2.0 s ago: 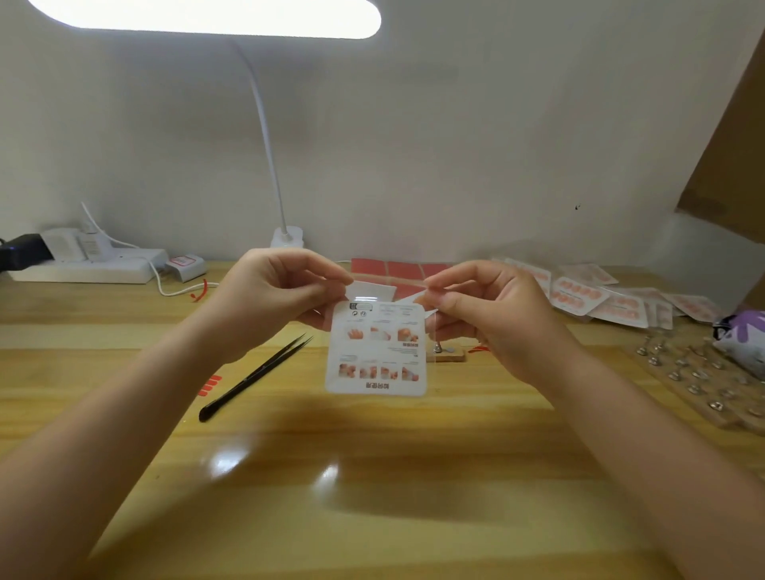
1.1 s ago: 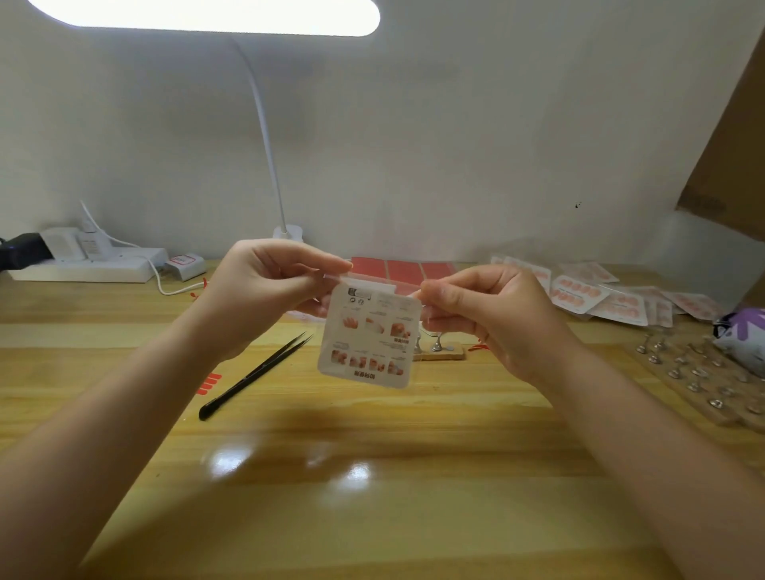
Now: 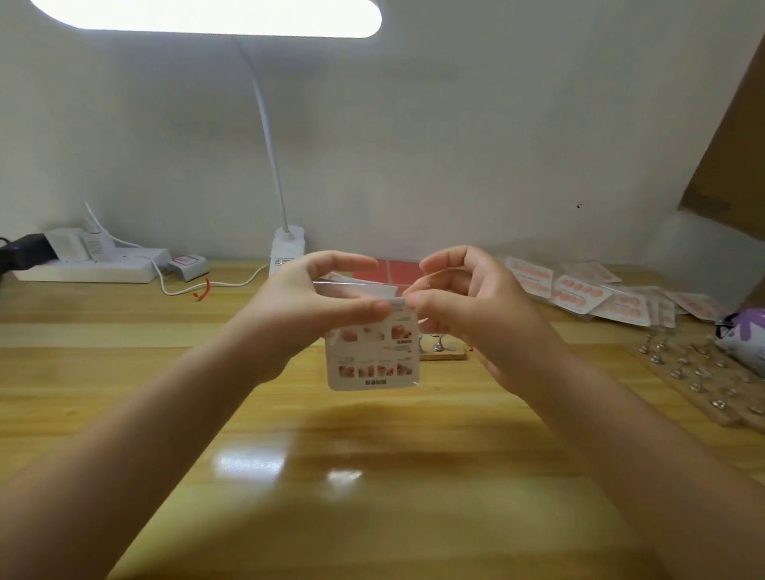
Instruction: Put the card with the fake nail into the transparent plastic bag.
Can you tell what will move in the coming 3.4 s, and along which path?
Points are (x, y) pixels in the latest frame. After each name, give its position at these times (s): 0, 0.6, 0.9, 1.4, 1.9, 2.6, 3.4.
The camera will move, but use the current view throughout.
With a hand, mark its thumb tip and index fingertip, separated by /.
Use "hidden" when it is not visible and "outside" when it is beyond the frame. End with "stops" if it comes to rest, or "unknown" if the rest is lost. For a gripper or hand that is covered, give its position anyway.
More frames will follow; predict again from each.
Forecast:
fake nail card in clear plastic bag: (373, 343) (392, 333) (383, 326) (413, 259) (410, 259) (402, 297) (596, 297)
left hand: (390, 311)/(378, 266) (359, 288)/(375, 297) (349, 285)/(364, 294) (357, 265)/(369, 228) (374, 286)/(373, 287) (366, 319)/(361, 326) (368, 327)/(376, 335)
right hand: (401, 299)/(418, 267) (416, 299)/(422, 271) (424, 293)/(418, 266) (438, 278)/(419, 278) (435, 275)/(427, 265) (439, 311)/(439, 306) (556, 302)/(558, 310)

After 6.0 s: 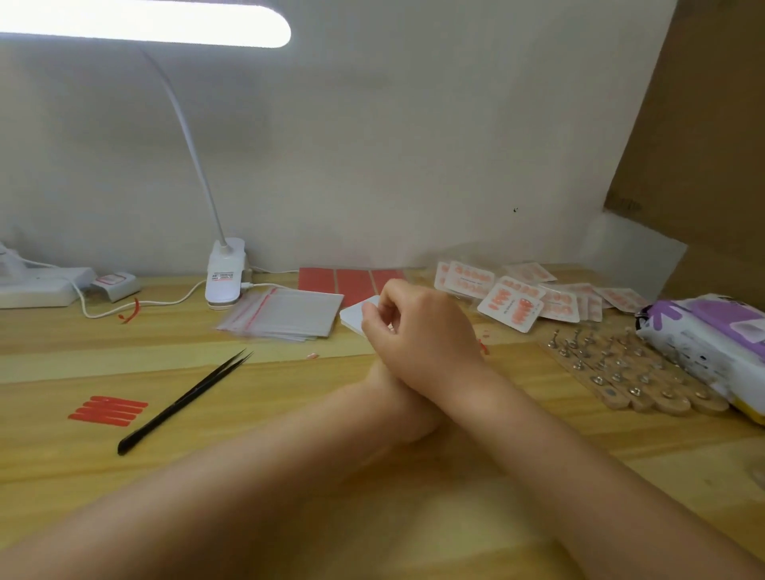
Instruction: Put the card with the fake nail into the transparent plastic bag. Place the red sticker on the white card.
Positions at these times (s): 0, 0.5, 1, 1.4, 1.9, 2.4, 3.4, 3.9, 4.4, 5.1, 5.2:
white Handmade Nail card: (359, 313) (359, 313) (359, 313) (359, 313) (342, 317) (133, 356) (228, 382) (264, 393) stops
right hand: (364, 300)/(385, 324) (351, 369)/(350, 359) (343, 372)/(345, 372) (283, 336)/(293, 329) (374, 333)/(360, 338) (253, 380)/(219, 387) (163, 354)/(167, 350) outside outside (37, 294)/(60, 308) (139, 301)/(155, 315)

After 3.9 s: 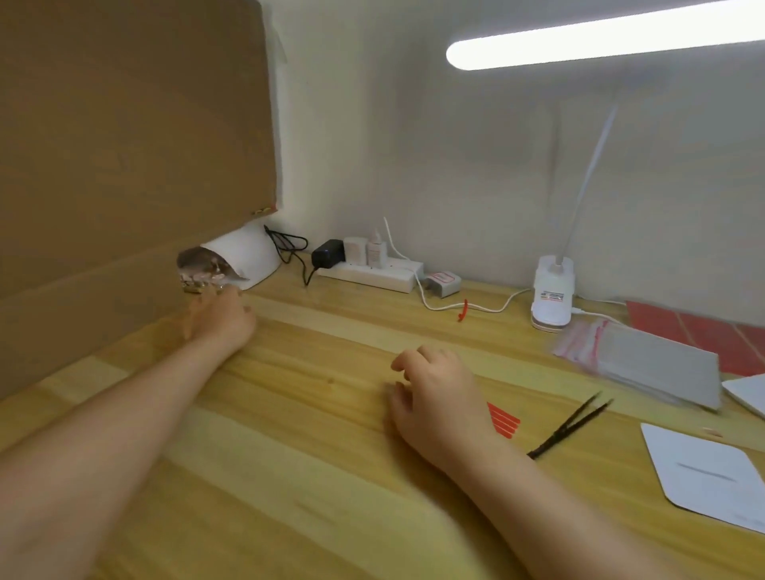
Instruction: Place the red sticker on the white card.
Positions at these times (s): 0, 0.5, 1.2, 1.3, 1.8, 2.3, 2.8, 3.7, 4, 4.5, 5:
white Handmade Nail card: (705, 474) (705, 474) (705, 474) (705, 474) (726, 482) (759, 510) outside outside outside outside outside
wooden stand with pink fake nails: (206, 288) (206, 287) (396, 339) (431, 349) (420, 350) (549, 335) outside hidden hidden hidden outside
left hand: (247, 307)/(236, 297) (258, 302)/(241, 287) (451, 373)/(444, 344) (477, 376)/(477, 337) (388, 360)/(373, 292) (489, 343)/(465, 271) (665, 415)/(655, 327) (708, 429)/(683, 372) (756, 446)/(713, 381) (732, 465)/(713, 385) (702, 405)/(646, 352)
right hand: (393, 377)/(391, 361) (394, 382)/(391, 368) (492, 300)/(494, 314) (571, 326)/(572, 341) outside/(731, 465) outside/(763, 466) outside outside outside outside outside

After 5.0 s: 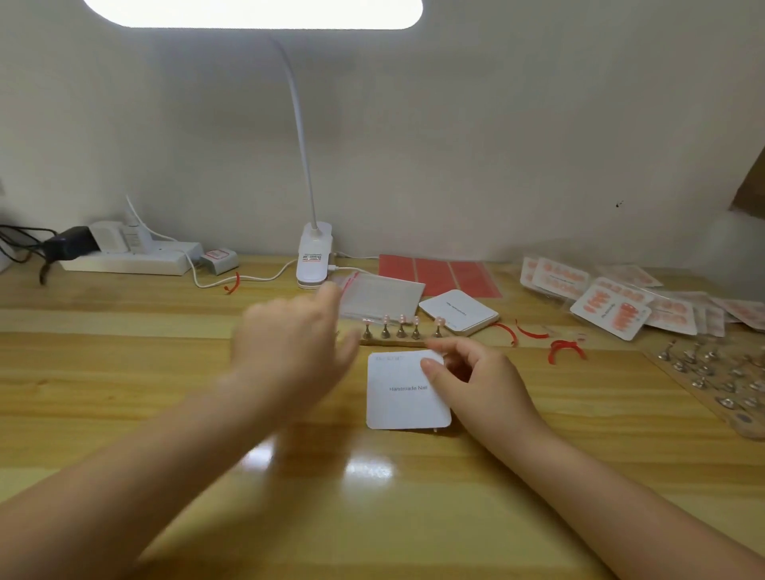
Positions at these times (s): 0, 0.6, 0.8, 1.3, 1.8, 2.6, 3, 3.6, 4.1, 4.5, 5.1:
clear sheet of red sticker strips: (259, 372) (263, 366) (258, 363) (261, 284) (376, 302) (376, 297) (190, 225) (222, 307) (246, 368) stops
red sticker strip: hidden hidden hidden hidden (390, 303) (400, 307) (405, 301) (401, 335) (404, 366) (379, 347) (385, 357)
left hand: (362, 317)/(336, 286) (280, 363)/(232, 356) (284, 373)/(232, 349) (289, 311)/(245, 269) (386, 335)/(369, 266) (380, 315)/(359, 262) (233, 240)/(142, 240) (300, 296)/(273, 308) (396, 360)/(399, 362) (375, 346)/(378, 353) (385, 354)/(371, 327)
right hand: (426, 359)/(423, 337) (434, 367)/(428, 352) (433, 368)/(427, 357) (436, 361)/(428, 348) (419, 302)/(412, 261) (416, 316)/(420, 320) (432, 311)/(429, 306) (436, 359)/(421, 339) (424, 388)/(398, 371) (434, 365)/(421, 343) (400, 421)/(421, 356)

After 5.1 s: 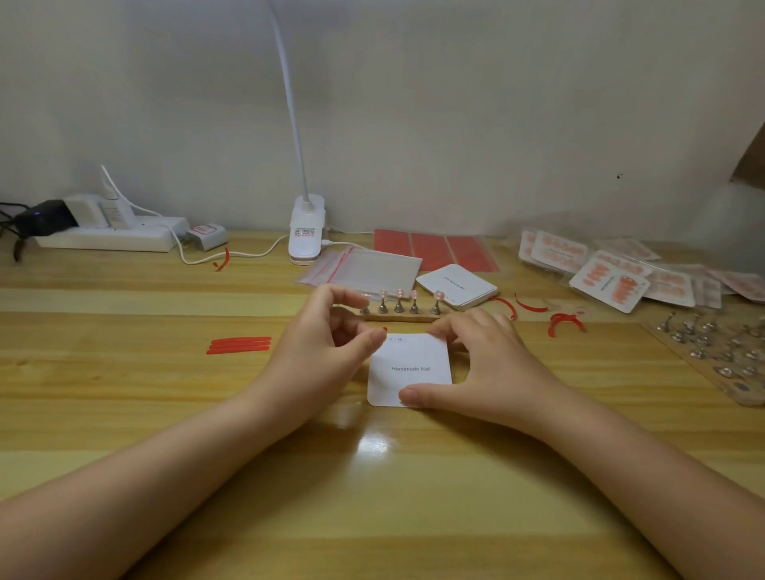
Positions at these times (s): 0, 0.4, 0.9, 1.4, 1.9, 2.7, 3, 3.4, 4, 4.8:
white Handmade Nail card: (409, 370) (401, 332) (393, 304) (371, 318) (374, 312) (375, 313) (376, 312) (376, 313) (375, 315) (383, 331)
red sticker strip: (384, 331) (362, 324) (344, 269) (367, 275) (384, 281) (387, 286) (388, 285) (387, 285) (387, 289) (385, 298)
left hand: (383, 328)/(369, 301) (373, 323)/(365, 285) (363, 251)/(344, 212) (371, 263)/(352, 233) (389, 268)/(378, 242) (380, 279)/(375, 249) (379, 277)/(369, 250) (380, 283)/(368, 256) (383, 285)/(369, 256) (391, 291)/(376, 263)
right hand: (400, 396)/(420, 331) (404, 346)/(422, 273) (412, 306)/(405, 290) (403, 309)/(377, 299) (406, 310)/(378, 297) (391, 313)/(374, 299) (391, 316)/(375, 300) (393, 315)/(373, 298) (392, 317)/(372, 302) (398, 304)/(383, 319)

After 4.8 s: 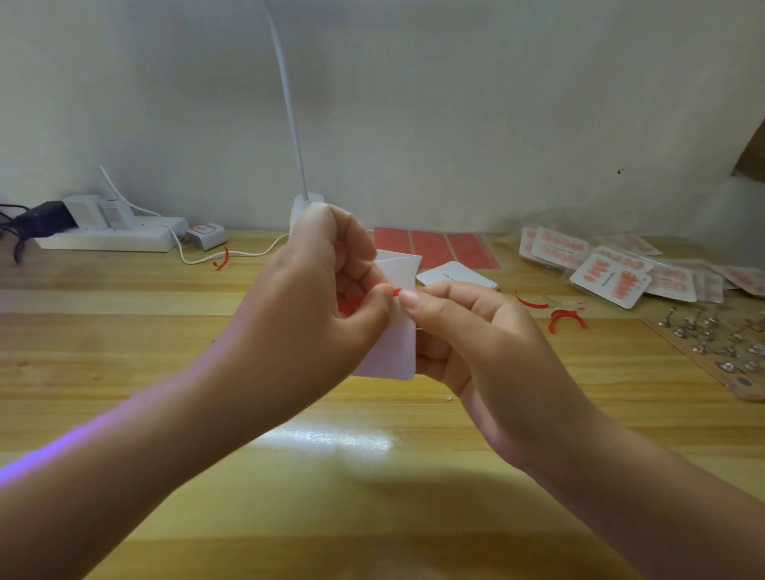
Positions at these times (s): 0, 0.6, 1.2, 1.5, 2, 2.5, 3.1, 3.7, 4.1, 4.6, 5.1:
white Handmade Nail card: (382, 329) (396, 313) (405, 291) (407, 289) (402, 294) (402, 302) (404, 293) (403, 309) (406, 300) (401, 302) (405, 311)
red sticker strip: (385, 295) (407, 284) (408, 267) (407, 263) (400, 269) (404, 276) (408, 264) (402, 283) (403, 273) (401, 276) (404, 287)
left hand: (390, 289)/(375, 261) (403, 287)/(353, 236) (378, 271)/(355, 218) (351, 251)/(341, 212) (381, 275)/(390, 205) (382, 284)/(389, 227) (376, 262)/(362, 212) (358, 272)/(354, 264) (358, 269)/(354, 255) (376, 277)/(353, 237) (365, 281)/(349, 266)
right hand: (397, 302)/(382, 317) (432, 273)/(432, 319) (447, 256)/(428, 289) (452, 255)/(430, 280) (441, 263)/(421, 283) (439, 268)/(417, 289) (454, 264)/(425, 273) (439, 271)/(424, 296) (445, 269)/(428, 295) (442, 273)/(423, 294) (435, 282)/(425, 303)

